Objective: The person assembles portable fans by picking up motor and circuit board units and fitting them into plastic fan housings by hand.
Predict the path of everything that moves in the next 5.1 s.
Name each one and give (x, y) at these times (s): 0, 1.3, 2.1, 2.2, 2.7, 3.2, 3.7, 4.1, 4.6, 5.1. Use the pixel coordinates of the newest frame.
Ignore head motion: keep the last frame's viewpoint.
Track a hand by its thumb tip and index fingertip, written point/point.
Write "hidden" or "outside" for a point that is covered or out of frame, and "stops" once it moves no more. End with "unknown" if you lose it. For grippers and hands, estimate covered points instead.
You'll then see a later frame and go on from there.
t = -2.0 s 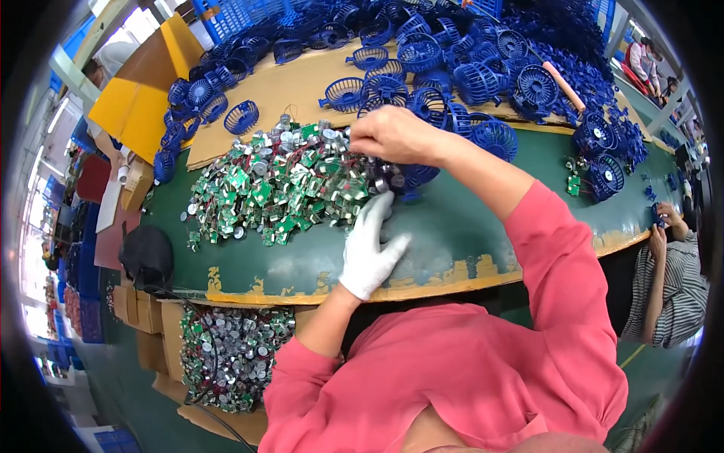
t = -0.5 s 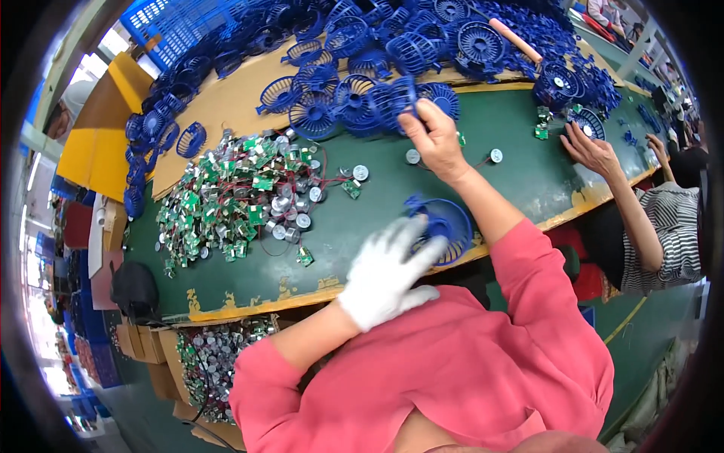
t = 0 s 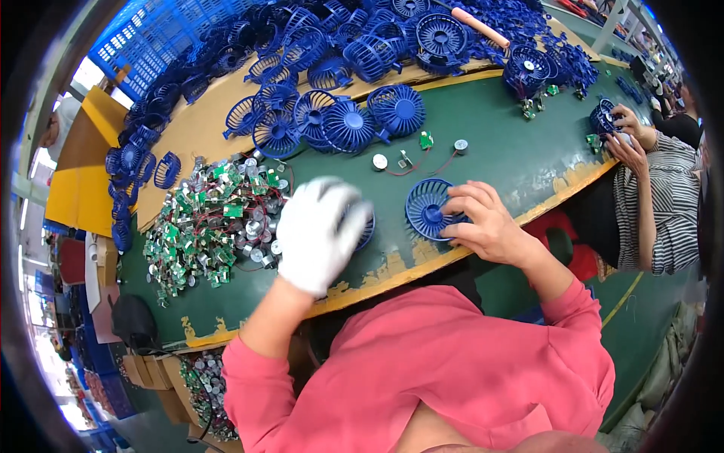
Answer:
blue fan housing: (361, 230) (361, 230) (361, 230) (361, 230) (376, 246) stops
blue fan housing: (433, 210) (344, 214) (392, 158) stops
motor with wired circuit board: (380, 162) (290, 280) (335, 279) (351, 280) hidden hidden hidden (383, 248) (383, 248) hidden
motor with wired circuit board: (460, 146) (460, 146) (460, 146) (460, 146) (460, 146) (460, 146) (460, 146) (460, 146) (493, 108) hidden
left hand: (370, 214)/(361, 197) (300, 289)/(298, 259) (337, 285)/(331, 275) (348, 291)/(346, 278) (361, 293)/(356, 252) (373, 276)/(366, 247) (368, 277)/(363, 258) (367, 280)/(356, 255) (354, 280)/(348, 260) (335, 295)/(319, 267)
right hand: (457, 240)/(451, 231) (381, 251)/(375, 251) (383, 239)/(354, 230) (367, 279)/(346, 251) (386, 262)/(375, 247) (397, 248)/(386, 233) (392, 258)/(382, 242) (441, 187)/(429, 165) (493, 111)/(483, 108) (333, 301)/(330, 276)

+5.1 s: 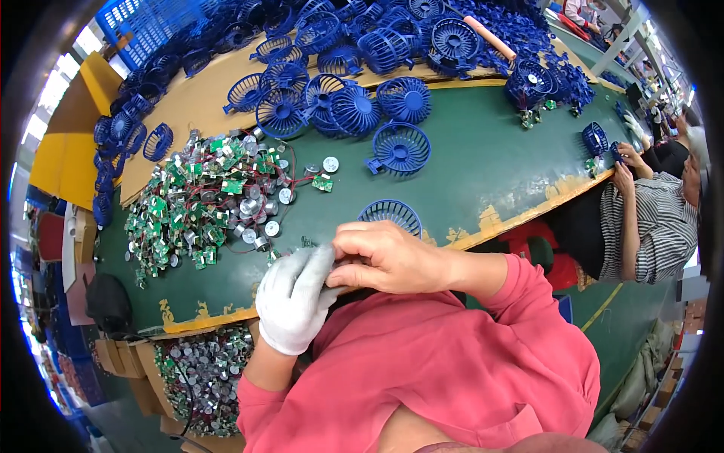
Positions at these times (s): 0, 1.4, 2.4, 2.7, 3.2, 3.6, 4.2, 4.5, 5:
blue fan housing: (402, 148) (384, 223) (392, 228) (388, 227) (388, 227) (388, 227) hidden hidden hidden
blue fan housing: (404, 101) (404, 101) (404, 101) (402, 100) (420, 135) (415, 176) (388, 222) stops
motor with wired circuit board: hidden hidden hidden hidden hidden (269, 205) (224, 126) (182, 87) (115, 19)
left hand: (334, 278)/(325, 246) (376, 264)/(360, 207) (320, 249)/(311, 224) (284, 237)/(273, 221) (294, 258)/(305, 232) (277, 219)/(270, 196) (178, 118)/(212, 107) (119, 23)/outside (91, 70)/(161, 17)
right hand: (335, 283)/(334, 257) (380, 259)/(368, 234) (398, 236)/(379, 209) (412, 123)/(406, 78) (425, 161)/(428, 136) (437, 213)/(422, 190) (412, 269)/(407, 246) (409, 272)/(409, 249) (403, 277)/(403, 251)

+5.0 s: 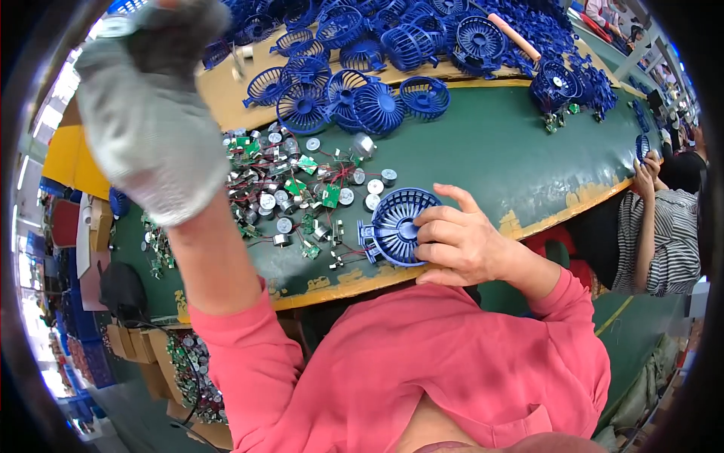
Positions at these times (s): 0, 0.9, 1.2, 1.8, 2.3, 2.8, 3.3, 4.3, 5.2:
blue fan housing: (406, 226) (401, 222) (407, 230) (393, 236) (473, 183) (555, 134) (555, 134) (555, 134) hidden
blue fan housing: (424, 97) (424, 97) (424, 97) (424, 97) (424, 97) (424, 97) (443, 103) (395, 237) (391, 248)
motor with wired circuit board: (118, 27) (379, 236) hidden hidden hidden hidden hidden hidden hidden
motor with wired circuit board: (282, 240) (282, 240) (282, 240) (282, 240) (278, 243) (281, 245) (219, 300) (387, 268) hidden
left hand: (97, 80)/(167, 21) (398, 260)/(376, 198) (392, 267)/(387, 219) (380, 265)/(383, 241) (288, 256)/(274, 231) (280, 255)/(272, 242) (232, 307)/(212, 276) (382, 279)/(367, 231) (370, 279)/(369, 259)
right hand: (420, 281)/(421, 255) (393, 266)/(378, 230) (414, 239)/(405, 220) (409, 249)/(400, 227) (469, 221)/(461, 181) (477, 127)/(473, 101) (461, 117)/(461, 125) (385, 284)/(373, 255) (400, 261)/(400, 247)

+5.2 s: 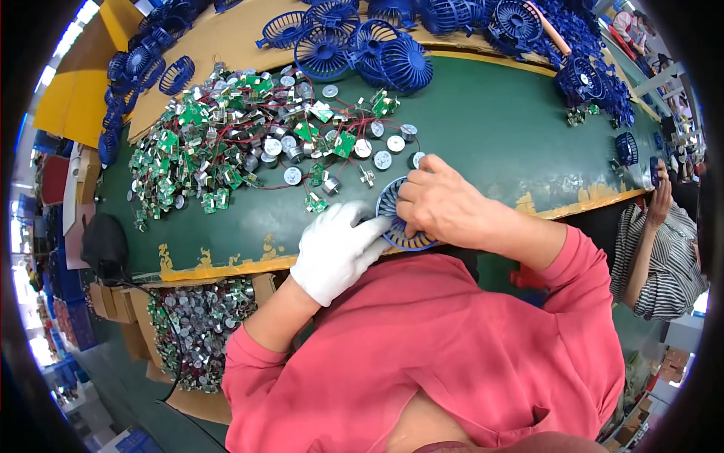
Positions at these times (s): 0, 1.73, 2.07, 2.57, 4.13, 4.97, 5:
blue fan housing: (405, 65) (412, 208) (410, 213) (406, 212) (415, 220) stops
motor with wired circuit board: hidden (176, 233) (361, 242) hidden (412, 218) stops
left hand: (380, 244)/(382, 222) (193, 236)/(177, 216) (355, 249)/(356, 237) (391, 257)/(386, 208) (317, 223)/(314, 204) (315, 191)/(310, 171) (314, 191)/(309, 169)
right hand: (412, 229)/(414, 213) (419, 178)/(411, 167) (414, 202)/(411, 156) (412, 222)/(408, 201) (520, 432)/(442, 427) (587, 438)/outside (572, 393)/(423, 407)

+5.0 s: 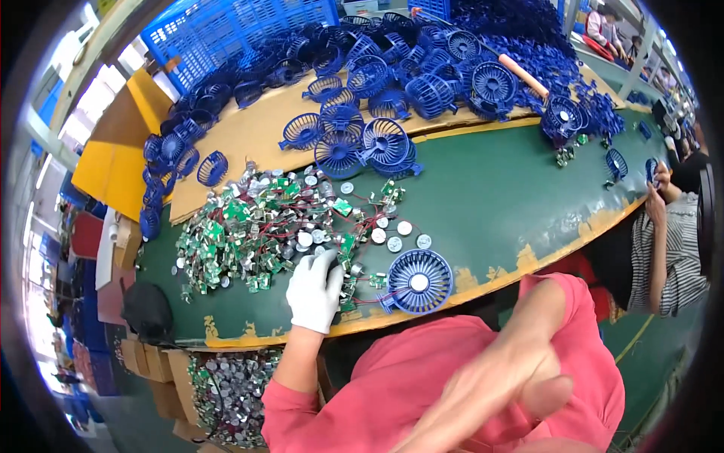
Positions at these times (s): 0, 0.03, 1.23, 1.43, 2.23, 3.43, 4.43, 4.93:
blue fan housing: (385, 142) (385, 142) (419, 174) (410, 266) (396, 274) (398, 275) (408, 270) (403, 278)
motor with wired circuit board: hidden hidden hidden hidden (233, 184) (293, 218) (391, 301) hidden
left hand: (339, 270)/(333, 253) (339, 270)/(332, 252) (347, 276)/(362, 263) (344, 270)/(361, 255) (250, 187)/(253, 177) (311, 224)/(305, 208) (384, 310)/(385, 292) (376, 305)/(376, 270)
right hand: (551, 418)/outside (521, 379)/(412, 403) (439, 198)/(445, 188) (436, 296)/(439, 282) (404, 319)/(402, 284) (403, 314)/(400, 282) (385, 324)/(382, 286) (397, 276)/(401, 274)

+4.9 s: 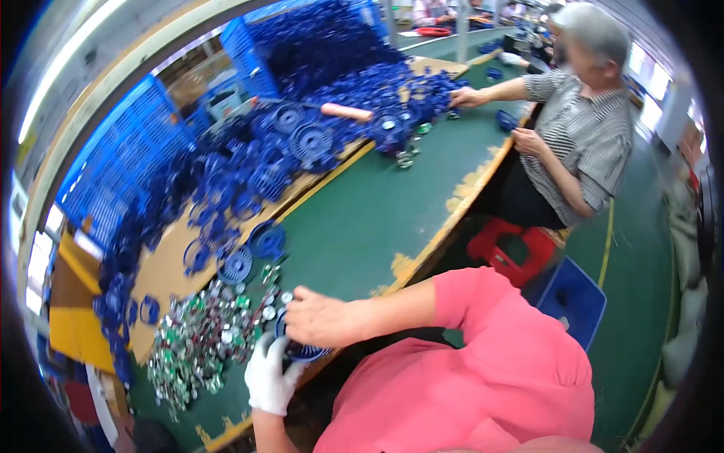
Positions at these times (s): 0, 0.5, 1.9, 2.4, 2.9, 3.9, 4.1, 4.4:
blue fan housing: (303, 335) (301, 338) (377, 157) (366, 157) stops
bunch of blue fan housings: (311, 143) (311, 143) (311, 143) (311, 143) (330, 146) (274, 224) stops
small blue plastic fan part: hidden hidden hidden hidden hidden hidden (331, 126) (294, 169)
left hand: (304, 364)/(286, 338) (303, 364)/(292, 348) (270, 395)/(251, 380) (262, 384)/(254, 377) (264, 386)/(260, 380) (274, 383)/(265, 375) stops
right hand: (303, 336)/(305, 333) (303, 347)/(305, 340) (385, 179)/(370, 151) (324, 133)/(337, 113) (324, 118)/(335, 120) (327, 138)/(331, 135) (335, 138)/(336, 134) (289, 165)/(294, 161)

